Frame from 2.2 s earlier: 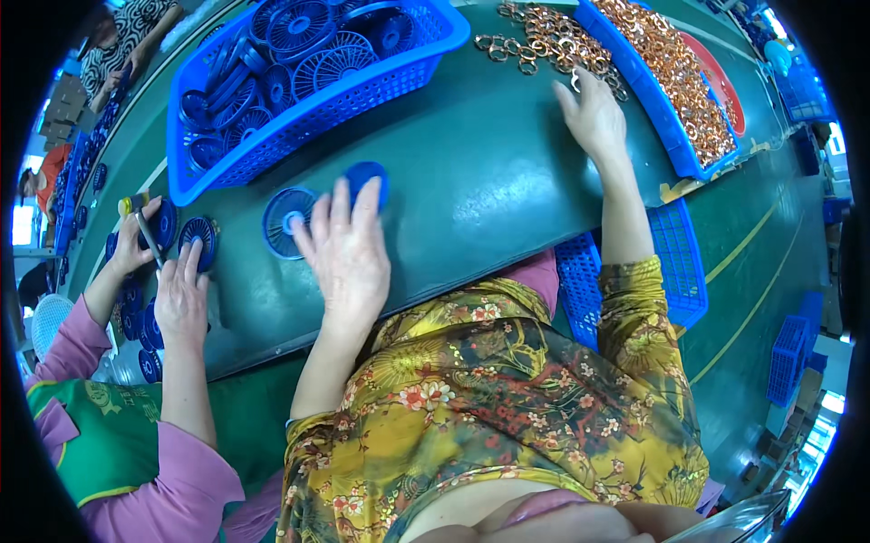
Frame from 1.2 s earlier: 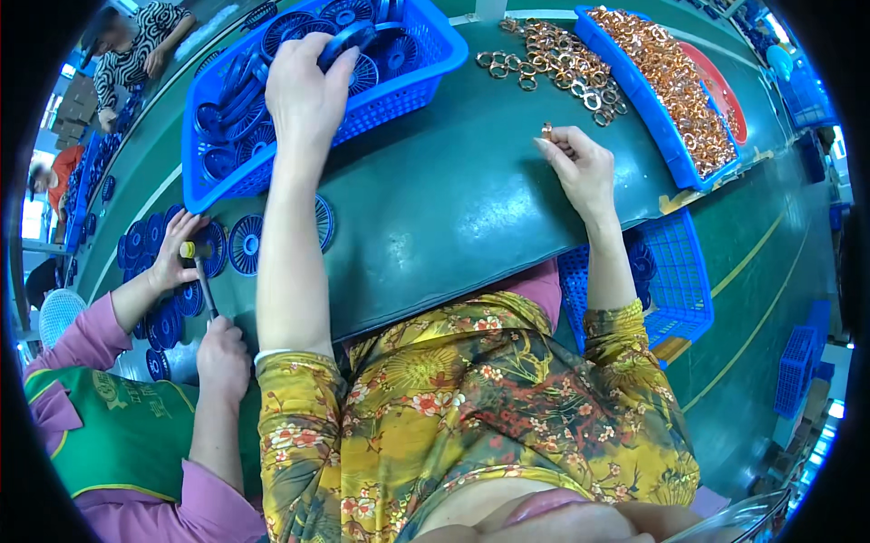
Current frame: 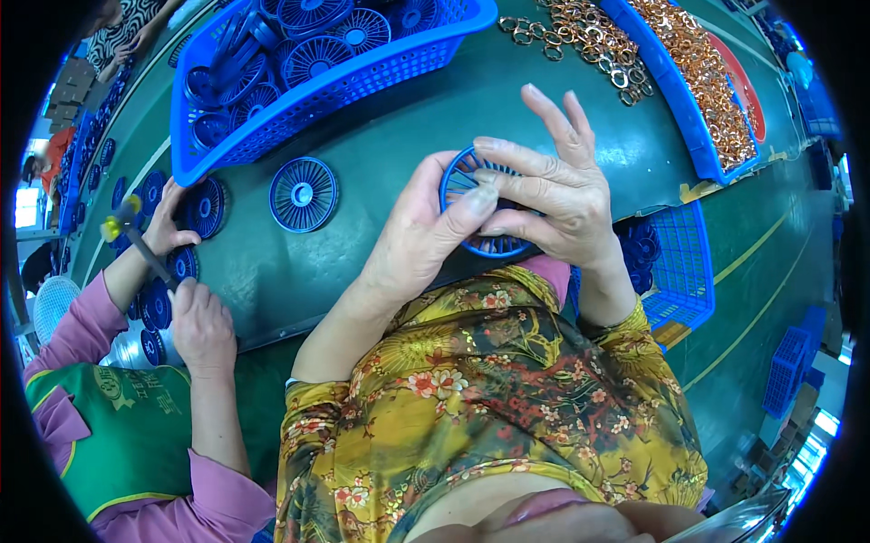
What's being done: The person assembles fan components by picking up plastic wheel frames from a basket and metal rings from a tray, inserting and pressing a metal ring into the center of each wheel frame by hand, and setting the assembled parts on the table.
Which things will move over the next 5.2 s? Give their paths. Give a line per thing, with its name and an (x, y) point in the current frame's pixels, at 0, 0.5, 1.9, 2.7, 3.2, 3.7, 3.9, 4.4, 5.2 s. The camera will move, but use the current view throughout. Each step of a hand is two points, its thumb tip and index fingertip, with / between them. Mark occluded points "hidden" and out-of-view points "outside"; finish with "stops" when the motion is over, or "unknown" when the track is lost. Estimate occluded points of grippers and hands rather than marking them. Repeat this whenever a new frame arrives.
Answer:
blue plastic wheel frame: (492, 201) (492, 192) (321, 193) stops
blue plastic wheel frame: hidden hidden (341, 19) (458, 151) (483, 211) (486, 224) (483, 214) (475, 192) (463, 177)
copper metal ring: (490, 181) (501, 200) hidden hidden hidden hidden hidden hidden hidden
copper metal ring: hidden hidden (553, 90) (473, 154) (488, 223) (491, 222) (492, 221) (498, 188) (478, 180)
left hand: (477, 180)/(479, 155) (494, 198)/(473, 155) (357, 37)/(329, 38) (454, 159)/(435, 137) (482, 198)/(476, 163) (481, 210)/(480, 171) (487, 209)/(479, 167) (459, 178)/(464, 150) (459, 198)/(445, 175)
right hand: (486, 223)/(484, 176) (508, 181)/(504, 117) (552, 106)/(555, 96) (479, 177)/(483, 162) (494, 235)/(484, 203) (494, 247)/(481, 212) (499, 231)/(480, 209) (494, 209)/(514, 200) (475, 201)/(481, 185)

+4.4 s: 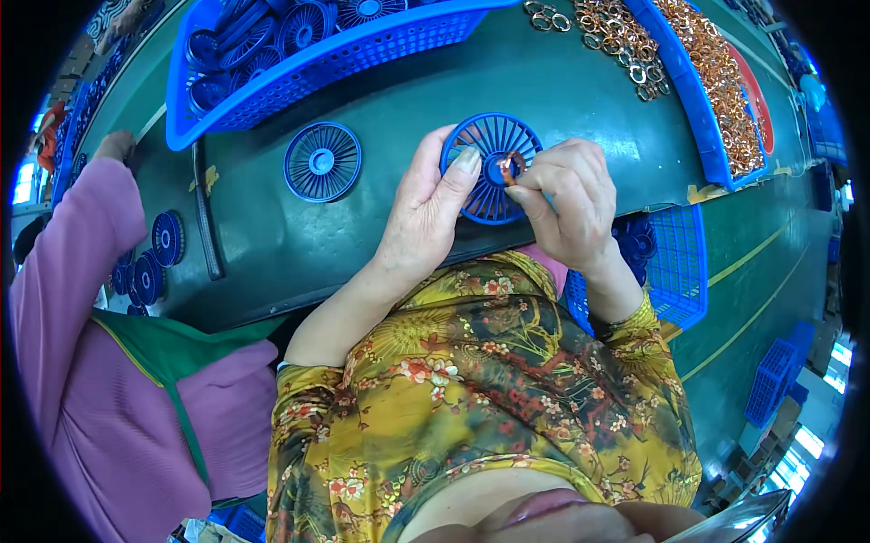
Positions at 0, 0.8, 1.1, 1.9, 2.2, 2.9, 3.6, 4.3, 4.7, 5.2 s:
blue plastic wheel frame: (492, 167) (479, 151) (502, 209) (492, 174) (471, 140) (239, 171) stops
blue plastic wheel frame: hidden hidden hidden hidden hidden hidden (339, 54) (445, 138) (470, 186) (385, 136)
copper metal ring: (511, 167) (490, 158) (493, 166) (499, 187) hidden hidden hidden hidden hidden hidden
copper metal ring: hidden hidden hidden hidden hidden (581, 65) (552, 110) (456, 144) (470, 193) (389, 149)
left hand: (472, 153)/(476, 126) (468, 174)/(454, 150) (501, 200)/(503, 167) (489, 182)/(472, 142) (455, 166)/(458, 126) (294, 91)/(274, 72) (326, 80)/(308, 51) (436, 167)/(418, 132) (462, 197)/(454, 134) (385, 163)/(374, 121)
right hand: (505, 189)/(527, 180) (485, 179)/(493, 162) (506, 232)/(503, 200) (498, 169)/(502, 154) (494, 137)/(497, 99) (583, 48)/(597, 56) (549, 130)/(551, 117) (455, 160)/(466, 152) (466, 212)/(464, 170) (579, 82)/(593, 65)

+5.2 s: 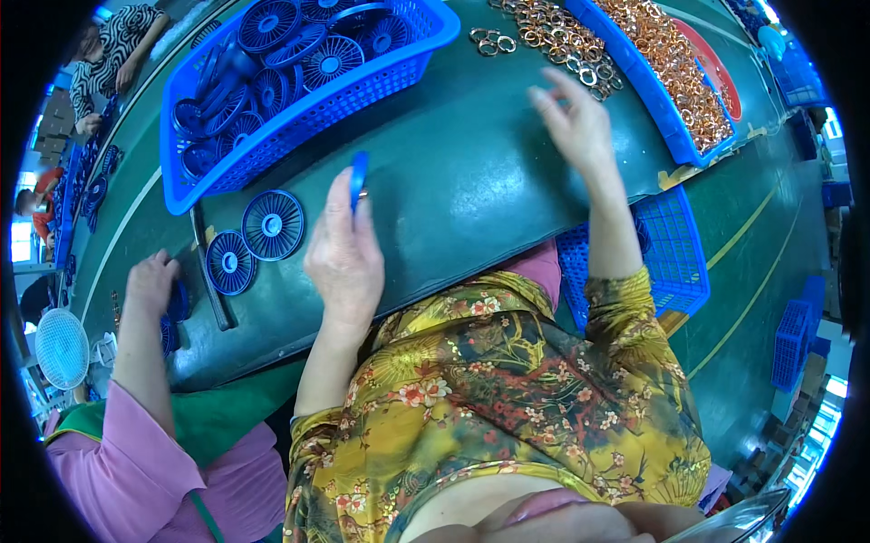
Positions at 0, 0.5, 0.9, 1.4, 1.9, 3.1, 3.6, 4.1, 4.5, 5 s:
blue plastic wheel frame: (359, 183) (315, 205) (288, 220) (288, 220) (288, 220) (288, 220) (288, 220) (288, 220) (288, 220) hidden
blue plastic wheel frame: hidden hidden hidden (271, 99) (410, 189) (445, 220) (457, 212) (308, 201) (251, 236) (251, 236)
copper metal ring: hidden (567, 92) (574, 86) (555, 96) (493, 166) (455, 224) (462, 226) hidden hidden hidden
left hand: (363, 207)/(347, 171) (308, 161)/(291, 140) (299, 59)/(288, 21) (286, 100)/(275, 70) (417, 188)/(406, 174) (442, 215)/(434, 180) (457, 228)/(431, 194) (332, 221)/(319, 188) (309, 115)/(294, 102) (362, 64)/(341, 33)
right hand: (533, 99)/(545, 79) (564, 82)/(574, 92) (561, 83)/(580, 88) (546, 104)/(552, 104) (493, 188)/(498, 176) (461, 223)/(436, 198) (463, 212)/(454, 173) (590, 100)/(603, 105) (588, 82)/(600, 89) (577, 104)/(585, 105)

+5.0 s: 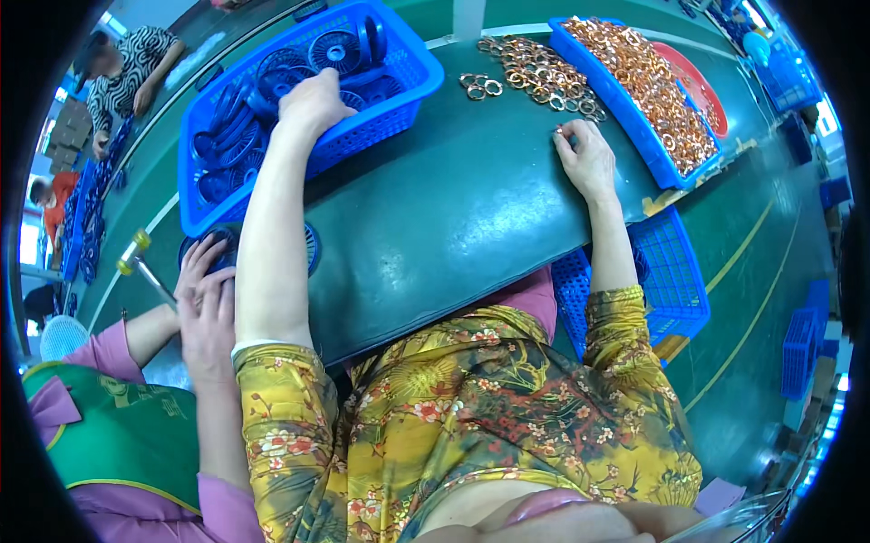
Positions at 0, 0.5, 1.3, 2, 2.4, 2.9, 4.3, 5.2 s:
blue plastic wheel frame: hidden (347, 143) (410, 237) (410, 232) (404, 227) (410, 266) hidden (231, 303)
blue plastic wheel frame: hidden hidden hidden hidden hidden hidden (305, 96) (395, 229)
copper metal ring: (559, 130) (519, 145) (420, 233) (419, 227) (410, 228) hidden hidden hidden
left hand: (351, 113)/(330, 82) (368, 149)/(346, 164) (379, 228)/(388, 212) (380, 232)/(390, 223) (401, 248)/(386, 229) (405, 262)/(397, 230) (310, 103)/(298, 95) (348, 230)/(370, 215)
right hand: (558, 136)/(565, 136) (521, 162)/(521, 151) (411, 254)/(428, 248) (422, 245)/(430, 236) (413, 239)/(419, 235) (419, 278)/(404, 252) (484, 94)/(500, 99) (416, 241)/(413, 236)

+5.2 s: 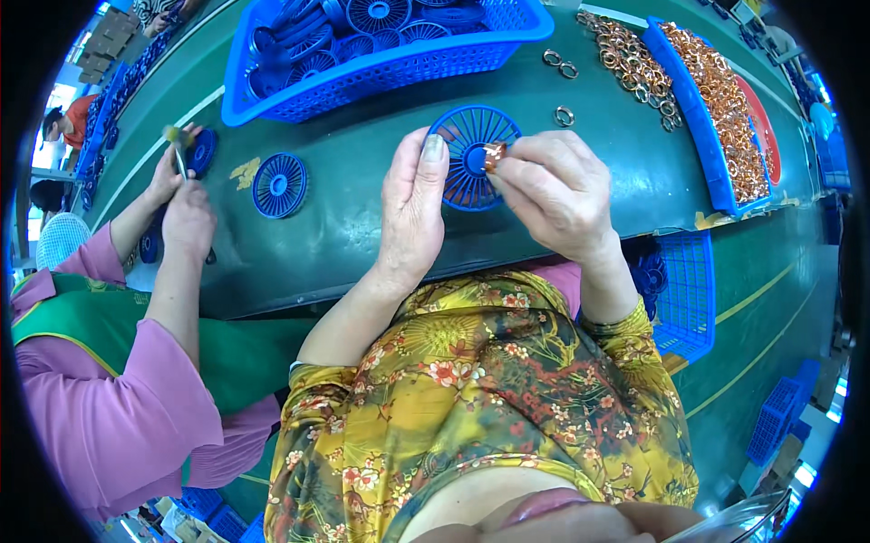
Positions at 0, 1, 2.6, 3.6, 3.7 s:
blue plastic wheel frame: (476, 157) (479, 215) (329, 172) stops
copper metal ring: (493, 156) (483, 221) hidden hidden hidden
copper metal ring: (564, 117) (564, 117) hidden (490, 158) (490, 156)
left hand: (437, 139)/(459, 134) (483, 208)/(480, 172) (380, 55)/(365, 37) (446, 162)/(440, 141) (451, 166)/(443, 142)
right hand: (502, 173)/(507, 164) (492, 234)/(479, 199) (561, 118)/(573, 122) (493, 183)/(502, 174) (490, 183)/(498, 173)

